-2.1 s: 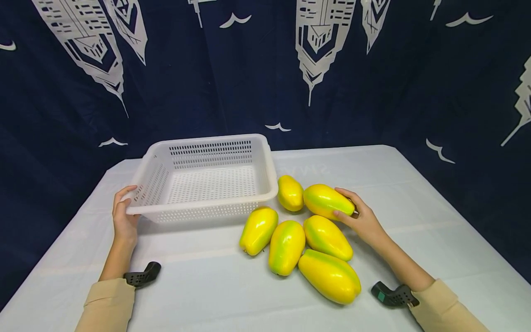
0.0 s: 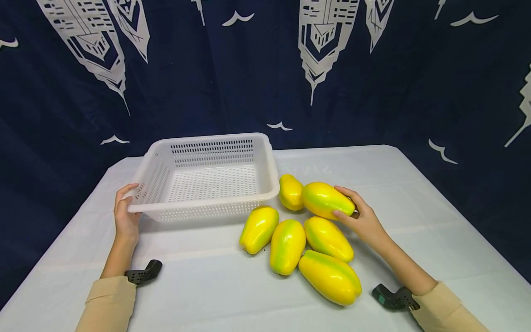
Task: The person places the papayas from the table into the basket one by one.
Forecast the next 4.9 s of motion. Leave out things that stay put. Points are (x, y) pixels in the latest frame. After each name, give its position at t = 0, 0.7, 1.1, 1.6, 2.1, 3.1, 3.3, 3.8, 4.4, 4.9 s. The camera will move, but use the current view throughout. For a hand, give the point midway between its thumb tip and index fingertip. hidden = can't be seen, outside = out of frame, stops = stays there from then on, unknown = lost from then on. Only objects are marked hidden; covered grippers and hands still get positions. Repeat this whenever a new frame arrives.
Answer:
yellow-green papaya: (327, 201) (325, 200) (324, 199) (322, 198) (318, 194) (314, 188) (313, 187) (307, 183) (299, 179) (287, 179)
right hand: (341, 199) (339, 197) (338, 197) (336, 195) (332, 192) (328, 186) (328, 184) (321, 180) (311, 176) (298, 177)

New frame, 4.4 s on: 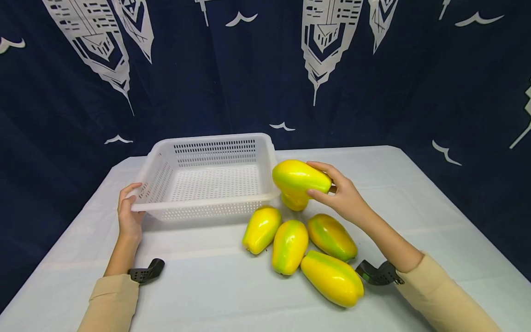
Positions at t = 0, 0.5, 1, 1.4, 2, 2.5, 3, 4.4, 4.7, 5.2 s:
yellow-green papaya: (301, 179) (290, 179) (280, 180) (276, 179) (267, 178) (261, 179) (258, 179) (188, 172) stops
large yellow-green papaya: (333, 279) (331, 281) (327, 285) (326, 287) (320, 291) (316, 294) stops
right hand: (314, 176) (300, 177) (292, 178) (289, 175) (283, 176) (276, 177) (273, 178) (302, 178) (307, 181) (315, 189)

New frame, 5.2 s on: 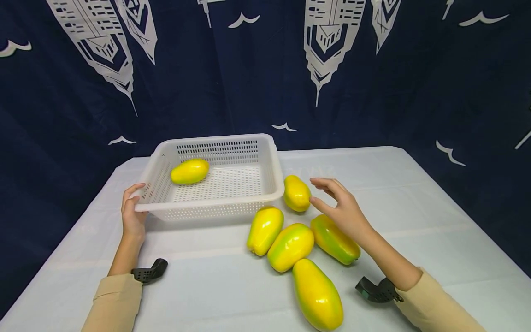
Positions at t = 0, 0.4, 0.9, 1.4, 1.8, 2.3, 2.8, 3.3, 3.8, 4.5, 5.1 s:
right hand: (317, 190) (323, 196) (330, 203) (335, 209) (340, 213) (345, 217) (344, 222) (342, 227) (339, 228) (337, 230) (334, 233)

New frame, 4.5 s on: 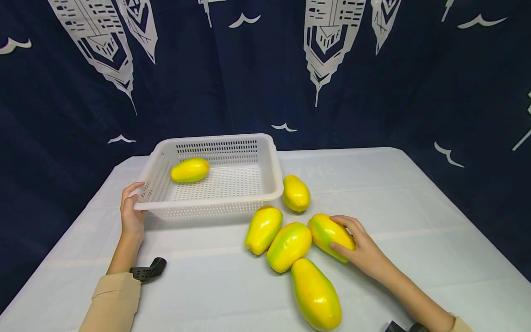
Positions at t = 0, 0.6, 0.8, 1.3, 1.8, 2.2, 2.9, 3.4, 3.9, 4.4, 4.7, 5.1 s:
yellow-green papaya: (332, 238) (330, 235) (330, 234) (330, 232) (332, 230) (334, 230) (337, 226) (336, 225) (337, 223) (337, 223) stops
right hand: (335, 230) (332, 233) (333, 233) (336, 231) (339, 228) (341, 226) (345, 223) (346, 222) (347, 221) (348, 221) (349, 219) (351, 218)

